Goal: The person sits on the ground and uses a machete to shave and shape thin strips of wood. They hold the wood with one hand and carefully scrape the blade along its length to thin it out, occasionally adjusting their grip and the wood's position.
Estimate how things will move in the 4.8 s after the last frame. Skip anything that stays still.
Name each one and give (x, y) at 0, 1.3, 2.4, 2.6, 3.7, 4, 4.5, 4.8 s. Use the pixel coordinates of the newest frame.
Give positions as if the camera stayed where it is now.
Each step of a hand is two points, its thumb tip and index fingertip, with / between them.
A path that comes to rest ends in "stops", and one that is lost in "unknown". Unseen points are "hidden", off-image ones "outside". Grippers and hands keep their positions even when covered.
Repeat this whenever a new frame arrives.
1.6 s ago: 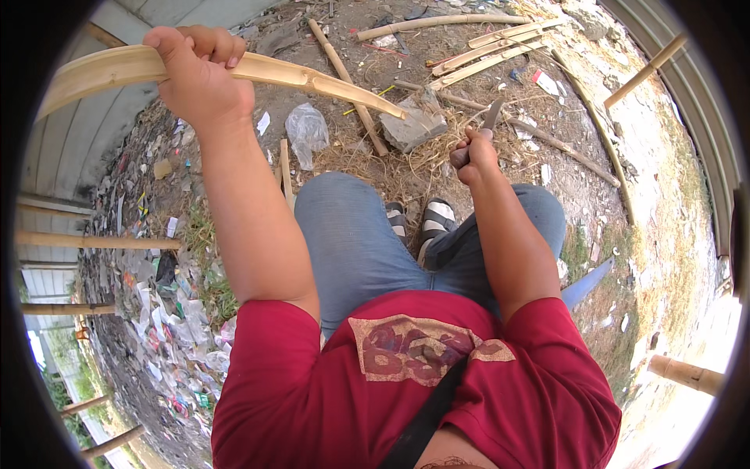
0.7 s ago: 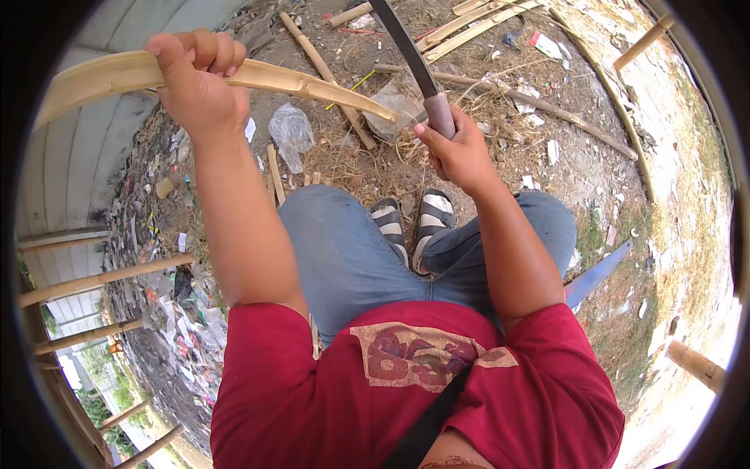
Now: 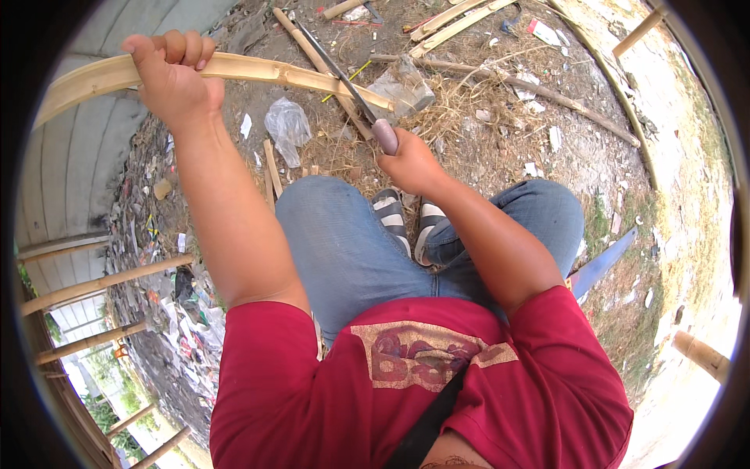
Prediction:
machete with brown handle: (352, 91) (353, 74) (367, 94) (298, 81) (318, 74) (329, 68) (307, 71) (303, 69)
split bamboo strip: (240, 67) (232, 49) (225, 62) (228, 60) (237, 66) (243, 59) (233, 70) (230, 67)
left hand: (121, 42)/(163, 58) (148, 1)/(181, 29) (109, 54)/(161, 49) (111, 42)/(154, 44) (108, 77)/(147, 74) (112, 65)/(153, 63) (110, 82)/(148, 81) (110, 75)/(149, 78)
right hand: (381, 158)/(382, 140) (390, 148)/(392, 137) (383, 157)/(387, 144) (340, 155)/(345, 135) (357, 120)/(372, 116) (384, 90)/(386, 108) (368, 95)/(365, 113) (359, 97)/(359, 116)

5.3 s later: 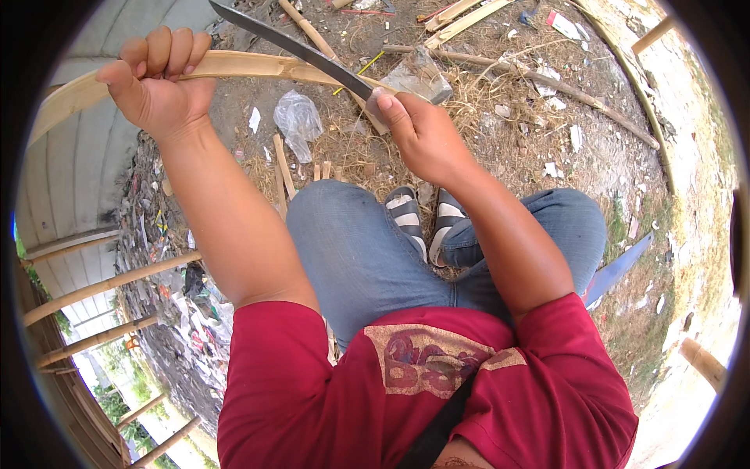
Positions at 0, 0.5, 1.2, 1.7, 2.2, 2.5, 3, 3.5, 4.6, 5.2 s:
machete with brown handle: (319, 61) (317, 61) (366, 68) (365, 75) (391, 88) (316, 81) (322, 91) (354, 90) (361, 103) (373, 107)
split bamboo strip: (232, 63) (239, 62) (242, 58) (240, 66) (239, 69) (239, 69) (238, 79) (232, 87) (234, 95) (234, 105)
left hand: (96, 80)/(142, 78) (96, 77)/(140, 79) (109, 62)/(143, 71) (109, 69)/(139, 82) (111, 71)/(138, 91) (109, 66)/(132, 89) (109, 81)/(128, 108) (110, 92)/(130, 119) (116, 101)/(132, 123) (118, 117)/(136, 138)
right hand: (382, 94)/(384, 110) (370, 101)/(386, 120) (406, 110)/(415, 126) (400, 117)/(411, 132) (411, 123)/(424, 131) (362, 127)/(381, 135) (361, 136)/(380, 143) (381, 137)/(398, 144) (389, 154)/(406, 157) (401, 159)/(417, 162)

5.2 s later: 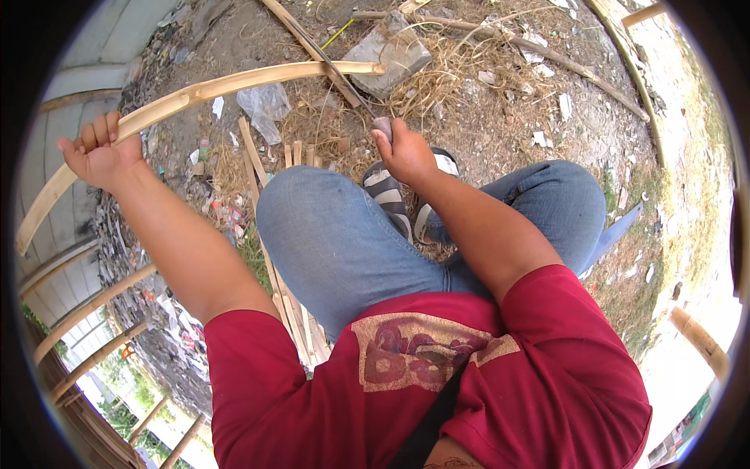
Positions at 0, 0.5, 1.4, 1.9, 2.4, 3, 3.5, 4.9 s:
machete with brown handle: (345, 80) (318, 97) (355, 54) (340, 22) (372, 18) outside outside (287, 18)
split bamboo strip: (187, 96) (198, 122) (172, 147) (139, 228) (129, 225) (132, 209) (183, 218) (184, 108)
left hand: (65, 139)/(87, 156) (84, 174)/(105, 184) (57, 283)/(84, 276) (97, 419)/(114, 403) (104, 444)/(118, 426) (97, 437)/(109, 420) (97, 443)/(104, 421) (54, 267)/(89, 258)
right hand: (378, 134)/(395, 136) (361, 147)/(382, 136) (397, 120)/(408, 110) (395, 90)/(410, 82) (407, 85)/(419, 80) (400, 64)/(411, 68) (443, 36)/(448, 41) (349, 98)/(369, 80)

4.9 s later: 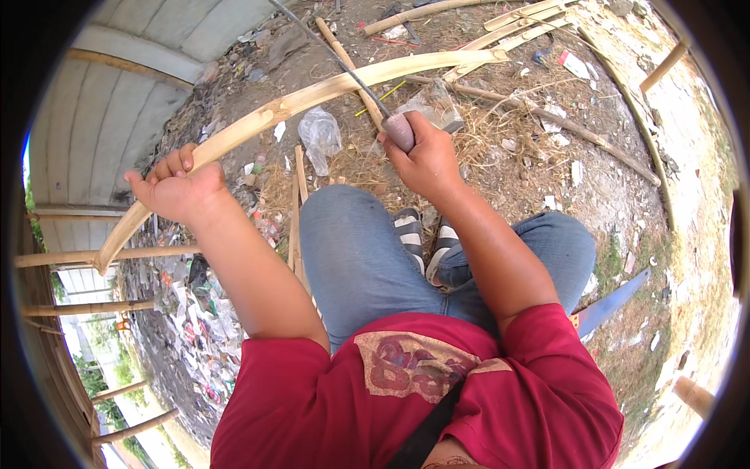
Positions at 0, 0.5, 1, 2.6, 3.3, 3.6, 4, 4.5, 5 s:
machete with brown handle: (349, 73) (342, 90) (362, 80) (549, 116) (517, 72) (489, 55) (484, 51) (535, 96) (598, 185)
split bamboo strip: (270, 115) (287, 120) (280, 116) (286, 220) stops
weathered round gray-brown stick: (548, 116) (548, 116) (548, 116) (548, 116) (548, 116) (548, 116) (548, 116) (541, 122) (571, 156)
left hand: (125, 178)/(158, 188) (132, 186)/(177, 167) (119, 202)/(161, 180) (328, 313)/(326, 317) (284, 243)/(285, 243) (285, 94)/(288, 94) (358, 120)/(353, 116) (298, 156)/(297, 156) (304, 148)/(303, 148)
right hand: (383, 139)/(399, 129) (391, 155)/(401, 147) (399, 151)/(408, 142) (539, 137)/(541, 148) (514, 97)/(520, 110) (502, 77)/(516, 87) (511, 50)/(514, 50) (582, 109)/(561, 102) (620, 225)/(618, 214)

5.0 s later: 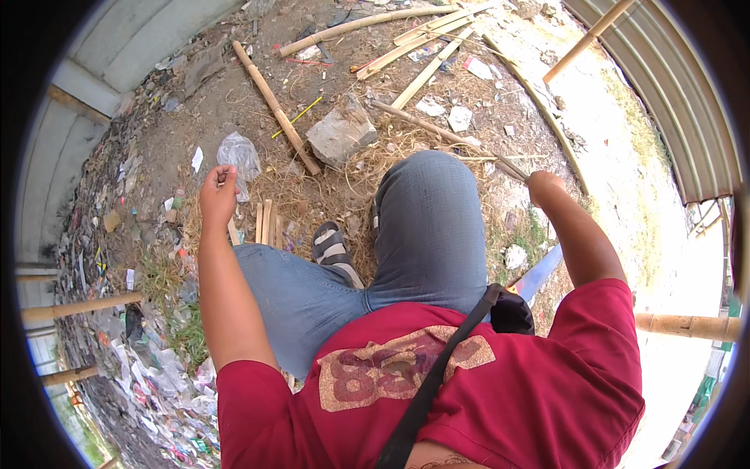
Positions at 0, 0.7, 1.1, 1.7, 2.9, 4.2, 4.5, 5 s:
machete with brown handle: (513, 170) (510, 174) (488, 178) (481, 133) (383, 84) (374, 13) (314, 22) (251, 73)
split bamboo strip: (432, 68) (432, 68) (432, 68) (432, 68) (435, 65) (405, 32) (348, 21) (264, 36)
weathered round gray-brown stick: (483, 152) (496, 168) (533, 165) stops
left hand: (236, 167)/(234, 168) (245, 169)/(244, 169) (241, 173)/(239, 170) (236, 176)/(235, 175) (237, 179)/(234, 180) (261, 168)/(257, 164) (262, 142)/(261, 140) (292, 109)/(302, 103)
right hand: (540, 200)/(536, 191) (525, 205)/(519, 195) (514, 212)/(519, 207) (498, 167)/(504, 164) (395, 112)/(403, 106) (384, 62)/(393, 61) (343, 90)/(347, 81) (320, 143)/(317, 123)

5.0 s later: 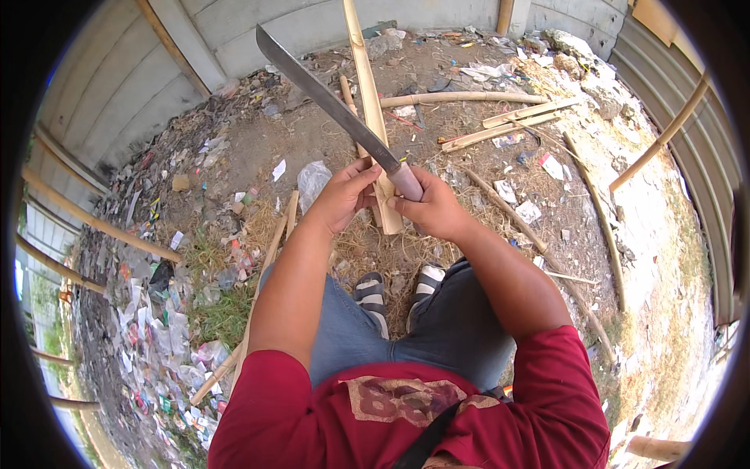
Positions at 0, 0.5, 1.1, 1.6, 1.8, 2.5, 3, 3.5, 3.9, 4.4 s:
machete with brown handle: (349, 122) (362, 118) (461, 95) (494, 103) (496, 104) (398, 91) (385, 70) hidden hidden hidden
split bamboo strip: (368, 94) (339, 111) (438, 129) (446, 144) (459, 155) (452, 111) (414, 72) (456, 24) (456, 14) (456, 9)
left hand: (376, 167)/(385, 163) (343, 202)/(348, 188) (343, 229)/(350, 215) (344, 234)/(351, 217) (344, 233)/(351, 219) (407, 191)/(406, 159) (402, 140)/(401, 130) (422, 133)/(421, 122) stops
right hand: (390, 204)/(392, 186) (398, 188)/(404, 169) (444, 147)/(453, 138) (471, 141)/(479, 145) (473, 141)/(481, 144) (419, 161)/(427, 153) (460, 160)/(471, 130) (692, 88)/(650, 70) (666, 37)/(618, 38) unknown

